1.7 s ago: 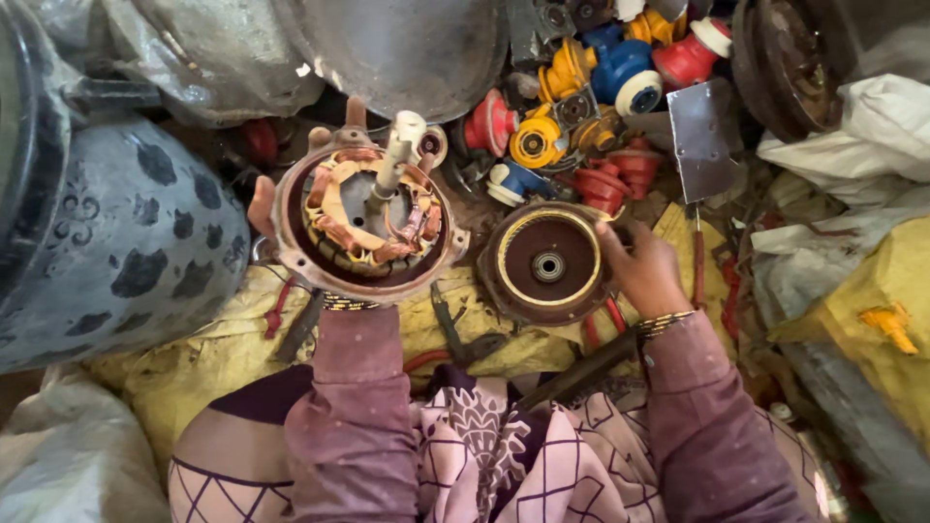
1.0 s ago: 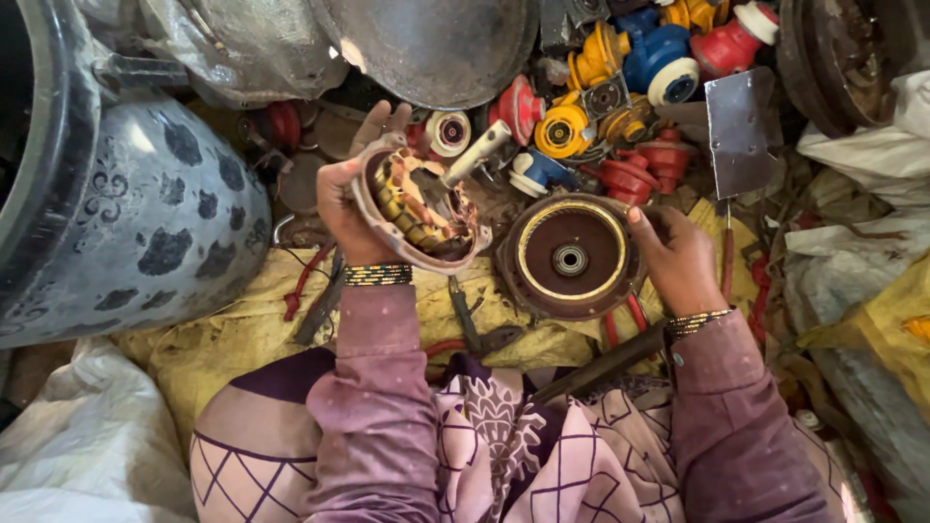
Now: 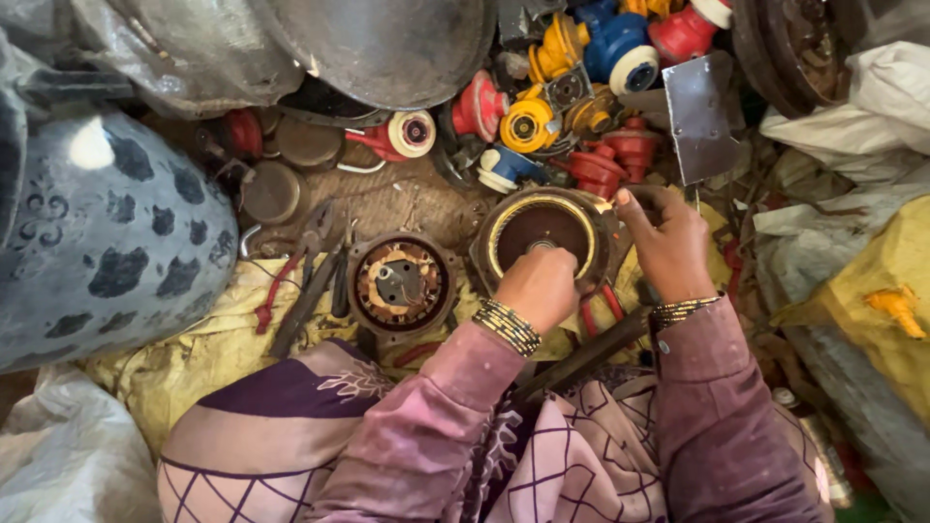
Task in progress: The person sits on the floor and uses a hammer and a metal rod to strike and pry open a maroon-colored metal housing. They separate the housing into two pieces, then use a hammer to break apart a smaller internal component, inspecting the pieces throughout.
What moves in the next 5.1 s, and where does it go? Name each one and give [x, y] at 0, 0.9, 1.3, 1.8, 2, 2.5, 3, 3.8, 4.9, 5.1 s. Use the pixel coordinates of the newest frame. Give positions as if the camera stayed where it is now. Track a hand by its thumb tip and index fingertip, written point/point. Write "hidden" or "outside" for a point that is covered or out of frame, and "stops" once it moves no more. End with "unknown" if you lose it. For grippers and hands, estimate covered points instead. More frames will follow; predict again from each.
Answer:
maroon motor cover with centre bearing: [542, 247] [541, 249] [543, 245] [558, 217] [611, 186] outside [854, 2] stops
yellowish metal rotor ring: [542, 237] [477, 171] [429, 162] [419, 166] [431, 171] [462, 165] [632, 249] outside hidden hidden
left hand: [586, 291]/[564, 283] [416, 142]/[457, 151] [370, 135]/[410, 143] [363, 145]/[390, 139] [381, 140]/[406, 136] [438, 140]/[456, 141] [652, 266]/[639, 264] [316, 203]/[333, 203] [226, 195]/[245, 199] [235, 191]/[258, 195]
right hand: [621, 195]/[628, 194] [535, 278]/[548, 255] [588, 215]/[589, 229] [610, 204]/[593, 207] [657, 190]/[628, 182] outside [796, 326]/[718, 323] outside [449, 293]/[465, 279] [392, 240]/[402, 215]

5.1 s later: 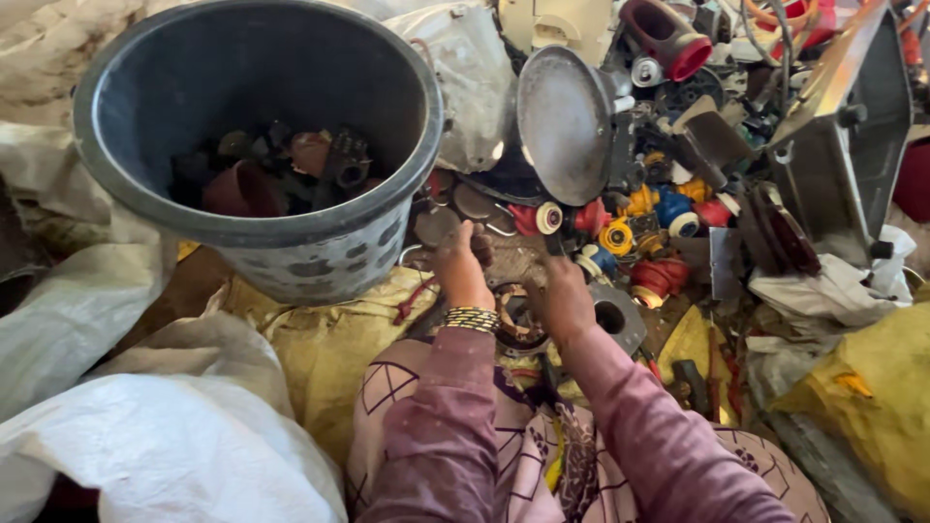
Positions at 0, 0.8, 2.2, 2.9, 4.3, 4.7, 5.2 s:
copper-wound stator with metal shaft: [517, 314] [608, 334] hidden hidden hidden hidden hidden
maroon domed motor cover with gold rings: [517, 321] [581, 327] [680, 381] [689, 403] [755, 404] [761, 414] [750, 421]
left hand: [464, 223]/[476, 231] [532, 290]/[561, 297] [799, 500]/[746, 476] [837, 491]/[781, 404] outside outside/[926, 510] outside
right hand: [529, 286]/[538, 272] [706, 348]/[669, 337] [694, 405]/[672, 391] [703, 415]/[688, 405] [791, 440]/[763, 464] [806, 453]/[774, 435] [819, 446]/[770, 401]

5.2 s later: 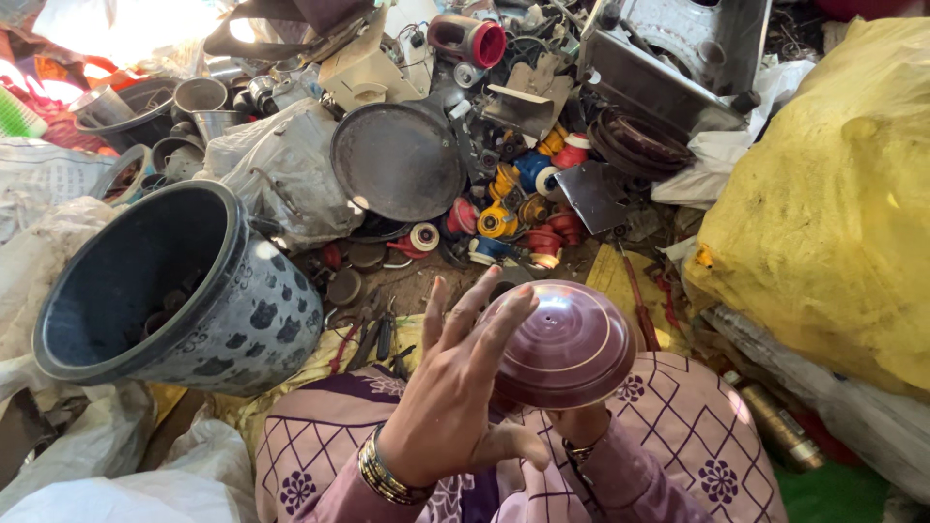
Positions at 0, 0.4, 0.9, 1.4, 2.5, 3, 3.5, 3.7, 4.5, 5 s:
copper-wound stator with metal shaft: hidden hidden hidden hidden hidden hidden hidden hidden [506, 336] [487, 353]
maroon domed motor cover with gold rings: [558, 343] [561, 341] [557, 346] [554, 347] [552, 345] [549, 346] [547, 346] [541, 339] [495, 323] [481, 341]
left hand: [556, 471]/[521, 292] [567, 454]/[540, 288] [565, 451]/[541, 288] [570, 445]/[543, 287] [569, 447]/[542, 301] [565, 429]/[536, 297] [576, 439]/[537, 307] [559, 404]/[528, 304] [503, 311]/[494, 310] [459, 323]/[461, 326]
right hand: [573, 341]/[533, 319] [579, 337]/[530, 303] [573, 335]/[527, 307] [567, 337]/[526, 313] [556, 339]/[521, 324] [548, 339]/[516, 329] [543, 344]/[515, 337] [546, 344]/[521, 339] [506, 357]/[509, 391] [502, 372]/[515, 374]

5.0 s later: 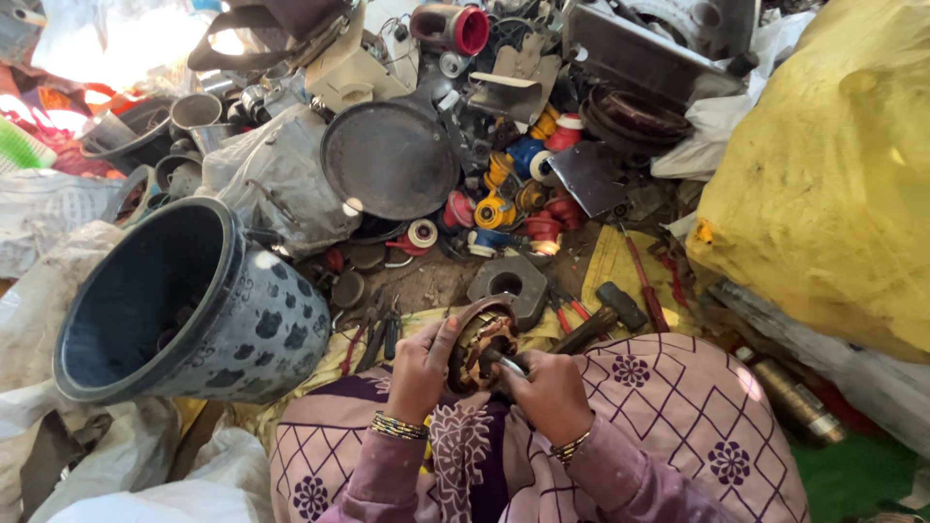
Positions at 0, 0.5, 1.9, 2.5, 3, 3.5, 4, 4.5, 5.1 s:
copper-wound stator with metal shaft: [484, 349] [485, 357] [575, 282] [554, 302] [532, 322] [470, 298] [448, 290] [455, 297] [449, 288]
maroon domed motor cover with gold rings: [477, 337] [478, 347] [571, 269] [505, 298] [523, 327] [463, 302] [441, 295] [449, 302] [443, 294]
wooden-handled hammer: [594, 325] [594, 325] [594, 325] [594, 325] [475, 291] [502, 309] [451, 239] [312, 283] [338, 274]
left hand: [452, 321]/[456, 324] [453, 348]/[448, 329] [432, 301]/[429, 301] [496, 298]/[507, 292] [538, 297]/[537, 300] [451, 254]/[464, 283] [432, 247]/[451, 272] [428, 254]/[451, 267] [414, 250]/[437, 269]
right hand: [499, 367]/[514, 369] [497, 369]/[514, 371] [572, 317]/[581, 308] [542, 307]/[543, 326] [585, 321]/[575, 320] [628, 294]/[618, 304] [539, 267]/[562, 257] [502, 296]/[519, 300] [506, 298]/[525, 306]

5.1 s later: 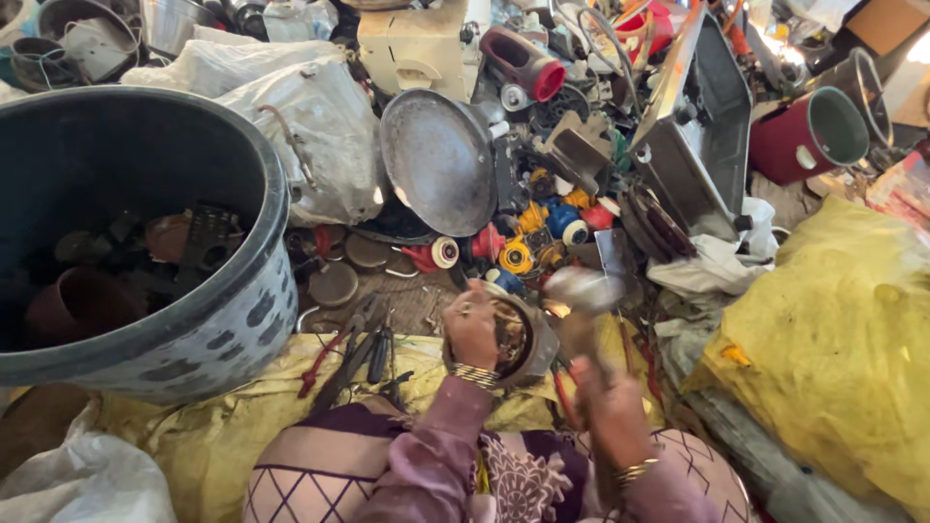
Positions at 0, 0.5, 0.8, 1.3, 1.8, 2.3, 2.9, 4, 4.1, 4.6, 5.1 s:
copper-wound stator with metal shaft: [501, 334] [479, 318] [472, 315] [462, 318] [470, 317] [474, 315] [478, 313] [470, 312] [474, 312] [471, 312] [466, 315]
maroon domed motor cover with gold rings: [493, 338] [478, 322] [469, 319] [462, 323] [468, 322] [471, 319] [474, 319] [470, 319] [474, 318] [469, 316] [464, 320]
wooden-handled hammer: [586, 341] [561, 351] [784, 346] [649, 328] [573, 334] [553, 348] [548, 344] [774, 374] [596, 350] [814, 358] [669, 325]
left hand: [471, 281]/[487, 309] [458, 283]/[469, 298] [440, 275]/[454, 309] [425, 276]/[444, 303] [432, 276]/[450, 303] [452, 276]/[465, 295] [421, 280]/[434, 318] [416, 283]/[435, 316] [421, 284]/[442, 315] [415, 284]/[438, 311] [409, 284]/[426, 299]
right hand: [581, 366]/[582, 374] [560, 368]/[562, 378] [666, 355]/[652, 351] [619, 357]/[613, 361] [571, 359]/[567, 370] [543, 354]/[549, 380] [545, 362]/[553, 388] [640, 369]/[624, 370] [569, 360]/[572, 377] [682, 369]/[650, 365] [653, 364]/[630, 375]

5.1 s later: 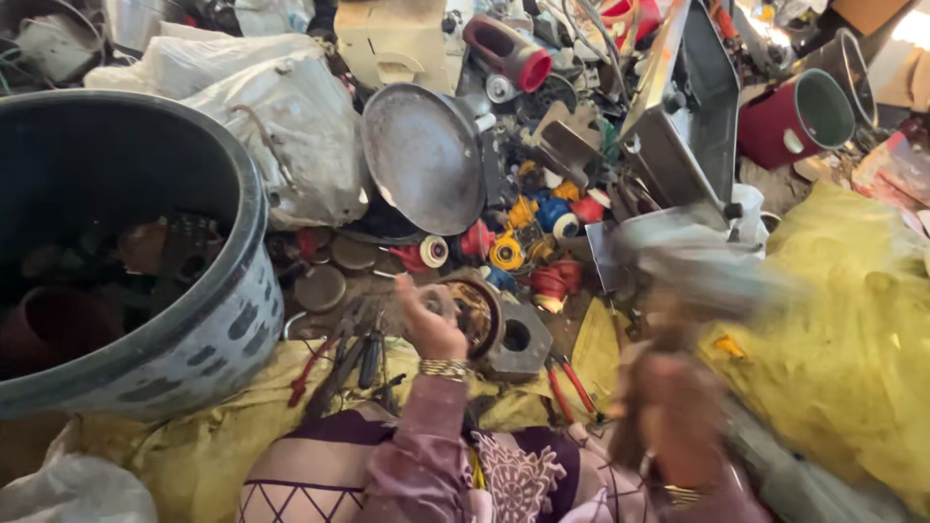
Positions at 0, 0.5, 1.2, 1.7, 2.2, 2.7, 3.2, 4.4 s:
copper-wound stator with metal shaft: [465, 311] [464, 303] [469, 302] [469, 305] [463, 307] [457, 301] [483, 288] [314, 355]
maroon domed motor cover with gold rings: [464, 317] [461, 310] [468, 308] [465, 312] [465, 315] [458, 310] hidden [431, 336]
wooden-handled hammer: [673, 323] [567, 346] [565, 348] [541, 346] [809, 361] [652, 320] [569, 336] hidden
left hand: [406, 279]/[424, 295] [378, 283]/[426, 319] [375, 280]/[425, 315] [380, 284]/[430, 321] [375, 279]/[423, 317] [373, 280]/[421, 315] [355, 286]/[416, 320] [161, 319]/[235, 365]
right hand: [658, 365]/[633, 374] [567, 363]/[566, 393] [566, 360]/[565, 391] [562, 358]/[564, 379] [689, 358]/[652, 363] [655, 351]/[630, 373] [569, 348]/[563, 379] [460, 372]/[474, 349]

